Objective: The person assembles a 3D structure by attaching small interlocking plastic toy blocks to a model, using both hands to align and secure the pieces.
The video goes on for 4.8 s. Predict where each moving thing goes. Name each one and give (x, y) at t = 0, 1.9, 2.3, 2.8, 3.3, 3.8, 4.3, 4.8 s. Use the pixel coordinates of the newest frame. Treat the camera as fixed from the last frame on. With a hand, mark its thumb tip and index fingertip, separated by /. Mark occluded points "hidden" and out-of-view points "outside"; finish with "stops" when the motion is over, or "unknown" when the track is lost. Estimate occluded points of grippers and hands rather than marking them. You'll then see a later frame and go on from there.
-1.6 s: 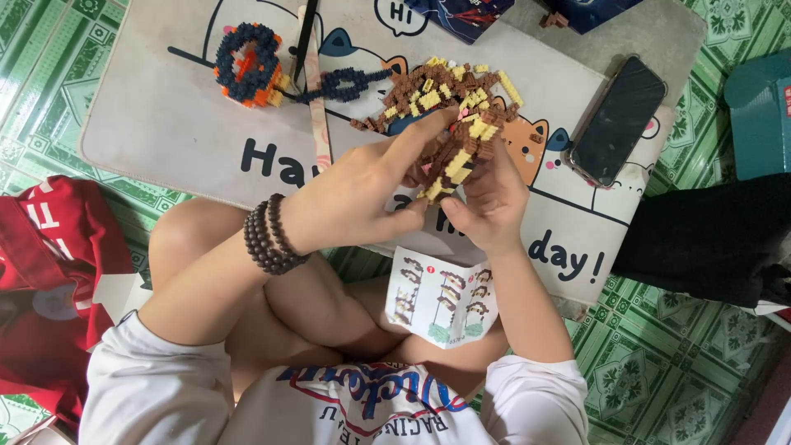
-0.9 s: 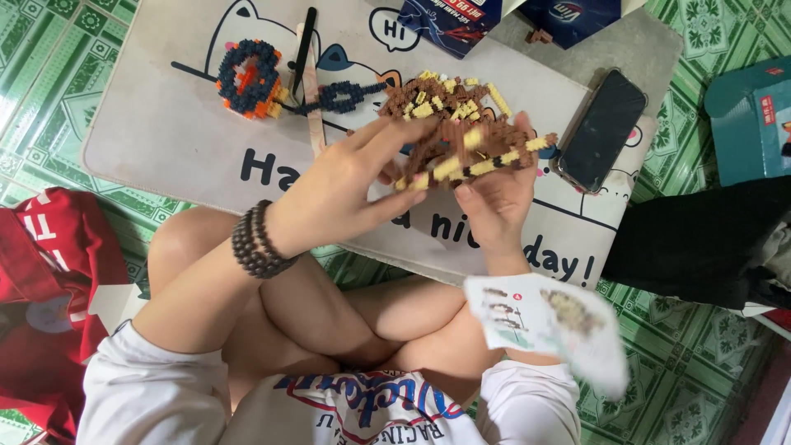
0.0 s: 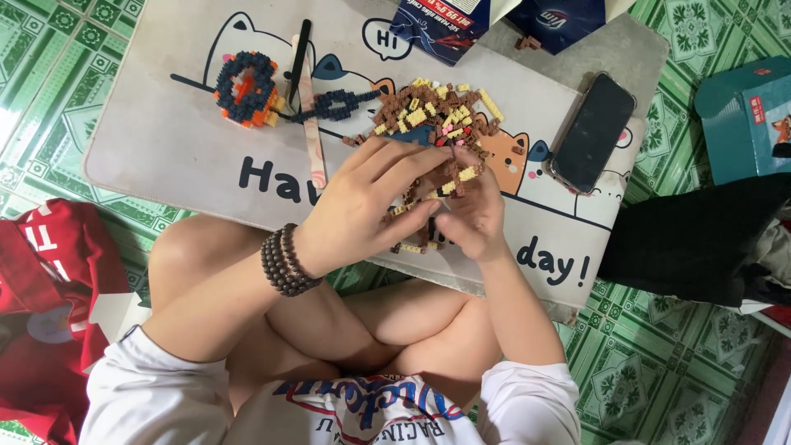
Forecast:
brown and yellow block model: (440, 185) (372, 216) (381, 257) (327, 237) (350, 237) (473, 165) (453, 175) (438, 168)
white paper instruction sheet: hidden (617, 395) (616, 275) (536, 202) (536, 223) (565, 204) stops
left hand: (438, 200)/(444, 154) (356, 239)/(361, 176) (369, 275)/(367, 239) (324, 253)/(340, 200) (342, 249)/(361, 206) (469, 191)/(489, 143) (453, 210)/(468, 132) (426, 196)/(446, 118)
right hand: (440, 214)/(462, 155) (592, 385)/(612, 382) (573, 284)/(568, 268) (527, 213)/(558, 200) (534, 228)/(541, 201) (478, 190)/(506, 122) (465, 178)/(474, 136) (442, 185)/(453, 139)

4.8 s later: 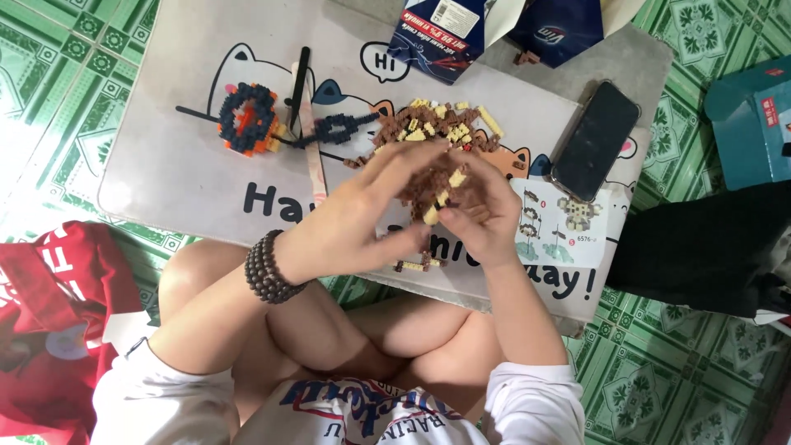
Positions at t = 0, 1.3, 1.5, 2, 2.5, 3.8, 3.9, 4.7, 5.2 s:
brown and yellow block model: (438, 193) (424, 222) (425, 229) (427, 240) (453, 206) (428, 195) (430, 198) (436, 190) (426, 191)
left hand: (425, 224)/(443, 146) (419, 222)/(417, 193) (418, 226)/(400, 206) (408, 237)/(410, 226) (434, 267)/(463, 180) (430, 220)/(428, 182) (433, 220)/(431, 186) (435, 209)/(430, 187) (412, 226)/(422, 170)
right hand: (442, 208)/(453, 161) (431, 231)/(417, 200) (435, 232)/(415, 211) (437, 244)/(412, 226) (470, 193)/(466, 148) (426, 219)/(428, 189) (429, 222)/(434, 197) (432, 217)/(435, 196) (425, 216)/(430, 187)

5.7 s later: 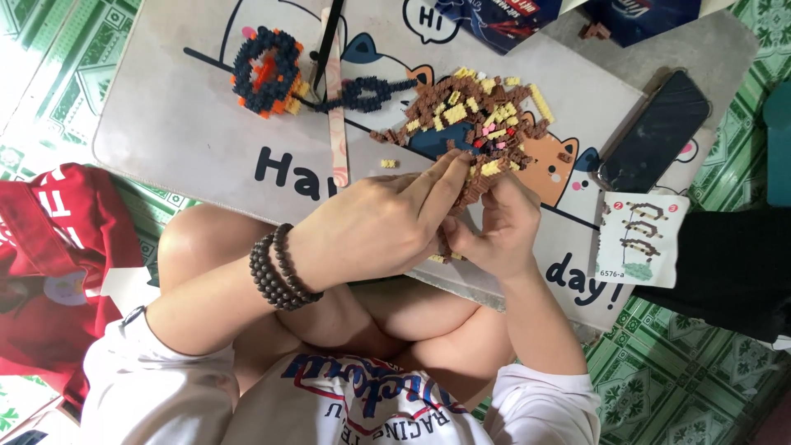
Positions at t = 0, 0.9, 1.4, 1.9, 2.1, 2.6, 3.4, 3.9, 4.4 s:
brown and yellow block model: (472, 185) (484, 184) (496, 172) (490, 163) (489, 162) (488, 167) (495, 158) (507, 173) (482, 190)
left hand: (431, 211)/(461, 162) (447, 207)/(471, 166) (439, 209)/(483, 156) (437, 195)/(474, 138) (433, 194)/(478, 139) (427, 187)/(488, 163) (432, 198)/(481, 136) (417, 168)/(487, 154) (465, 240)/(487, 139)
right hand: (449, 210)/(468, 195) (450, 204)/(471, 185) (474, 201)/(483, 158) (484, 196)/(498, 144) (480, 198)/(496, 142) (462, 203)/(484, 151) (493, 194)/(491, 145) (492, 207)/(501, 147) (453, 222)/(491, 164)

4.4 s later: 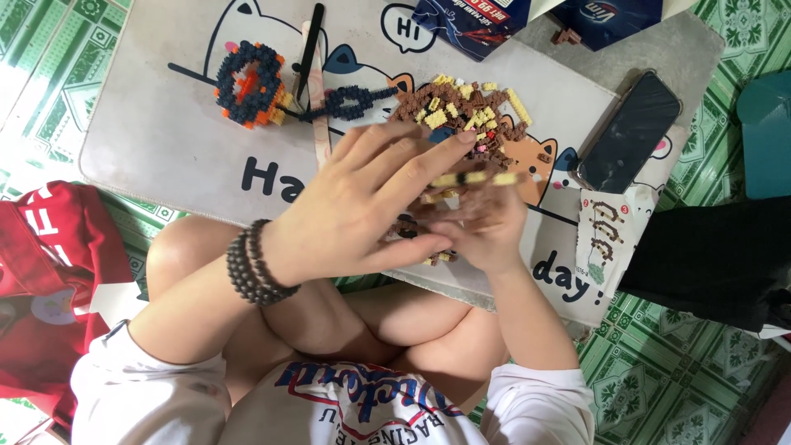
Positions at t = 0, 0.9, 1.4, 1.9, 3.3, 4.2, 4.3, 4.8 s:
brown and yellow block model: (463, 192) (456, 197) (461, 171) (429, 151) (473, 167) (479, 171) (479, 169) (464, 157)
left hand: (447, 239)/(462, 141) (441, 223)/(460, 184) (360, 118)/(385, 84) (388, 121)/(402, 66) (424, 189)/(430, 125) (429, 196)/(434, 142) (428, 195)/(434, 141) (428, 189)/(426, 113)
right hand: (439, 224)/(472, 167) (422, 232)/(458, 183) (449, 203)/(471, 153) (469, 176)/(456, 159) (449, 209)/(455, 198) (453, 207)/(454, 192) (452, 206)/(453, 192) (463, 199)/(453, 196)

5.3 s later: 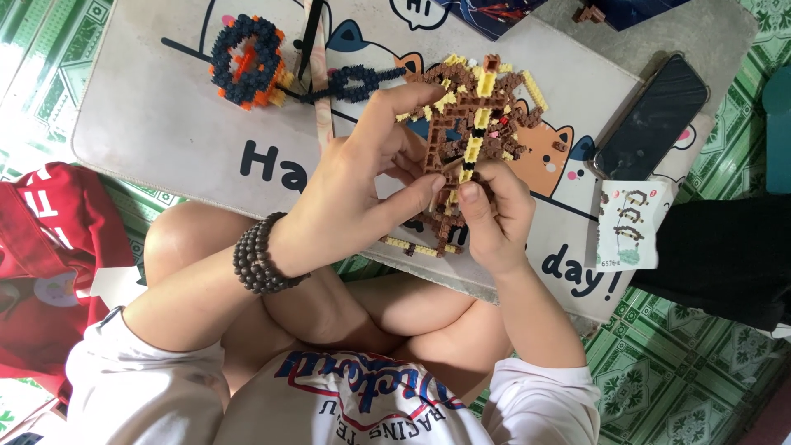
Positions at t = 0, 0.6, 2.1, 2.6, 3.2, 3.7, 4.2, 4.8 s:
brown and yellow block model: (467, 142) (474, 145) (427, 139) (425, 145) (428, 137) (430, 141) stops
left hand: (438, 181)/(433, 97) (424, 156)/(431, 150) (446, 169)/(434, 103) (445, 172)/(422, 90) (443, 164)/(414, 76) (447, 171)/(421, 82) stops
right hand: (468, 187)/(463, 189) (487, 185)/(477, 156) (465, 182)/(464, 175) (460, 180)/(463, 175) (452, 193)/(453, 185) (455, 192)/(458, 185) stops

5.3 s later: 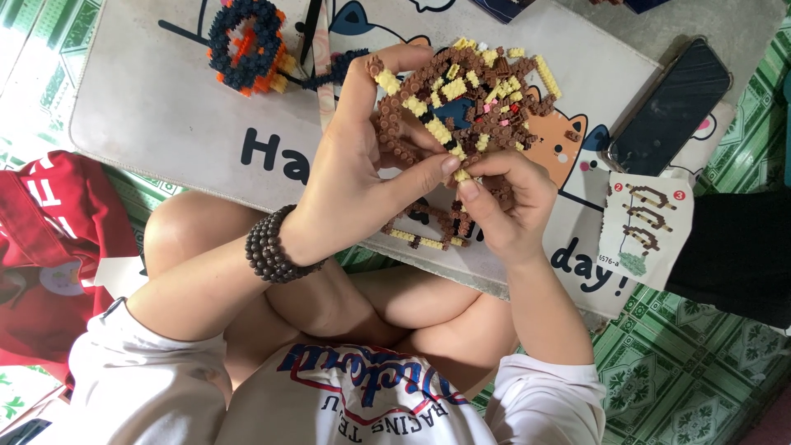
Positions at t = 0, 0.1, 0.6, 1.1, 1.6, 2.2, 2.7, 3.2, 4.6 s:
left hand: (455, 156)/(425, 65) (455, 157)/(426, 65) (456, 157)/(426, 66) (453, 158)/(428, 64) (453, 159)/(425, 65) (453, 162)/(435, 83) (453, 161)/(436, 84) (453, 162)/(434, 83) (448, 165)/(433, 76)
right hand: (463, 181)/(468, 175) (463, 180)/(467, 175) (463, 181)/(465, 177) (461, 182)/(466, 179) (461, 181)/(464, 179) (464, 183)/(468, 179) (466, 183)/(469, 179) (465, 182)/(469, 179) (492, 190)/(478, 179)

